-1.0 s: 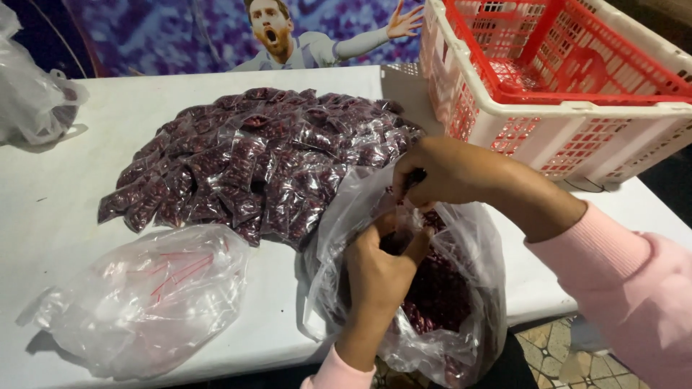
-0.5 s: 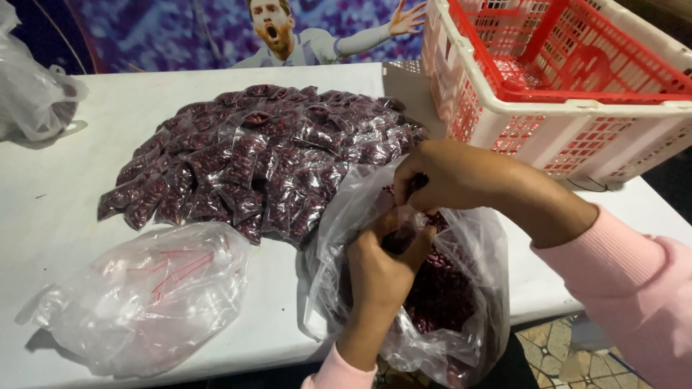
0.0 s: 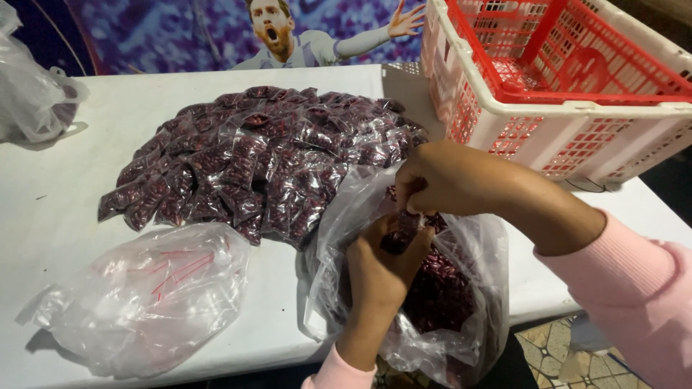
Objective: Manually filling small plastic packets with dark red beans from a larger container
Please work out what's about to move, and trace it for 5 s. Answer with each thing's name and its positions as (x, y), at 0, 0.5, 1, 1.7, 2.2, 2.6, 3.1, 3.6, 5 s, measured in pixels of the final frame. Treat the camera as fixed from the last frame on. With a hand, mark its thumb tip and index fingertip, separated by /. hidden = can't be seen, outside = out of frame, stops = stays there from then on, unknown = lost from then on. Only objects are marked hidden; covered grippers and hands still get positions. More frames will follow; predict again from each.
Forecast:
left hand: (436, 230)/(413, 225) (428, 231)/(411, 225) (431, 235)/(407, 215) (428, 244)/(409, 218) (431, 245)/(407, 217) (426, 242)/(407, 218) (433, 238)/(417, 234) (434, 236)/(418, 230) (429, 240)/(416, 244)
right hand: (408, 204)/(398, 207) (417, 219)/(411, 222) (428, 221)/(403, 225) (416, 212)/(407, 210) (416, 223)/(404, 218) (418, 231)/(395, 220) (418, 210)/(411, 209) (427, 214)/(409, 215) (428, 217)/(425, 220)

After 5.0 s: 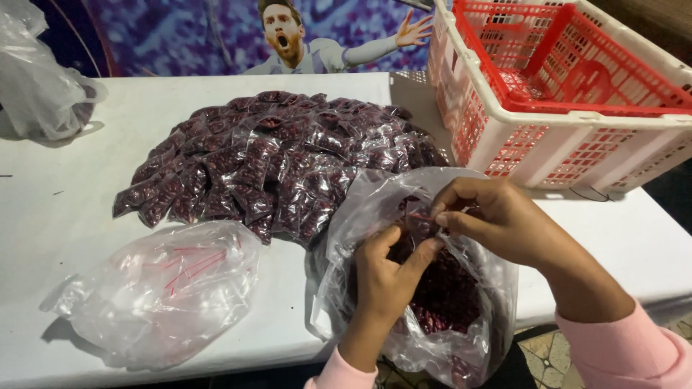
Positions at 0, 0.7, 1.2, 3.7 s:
left hand: (438, 240)/(425, 244) (374, 229)/(401, 211) (394, 229)/(405, 240) (469, 290)/(463, 295)
right hand: (438, 218)/(434, 221) (447, 208)/(445, 209) (424, 210)/(423, 214) (199, 237)/(212, 236)

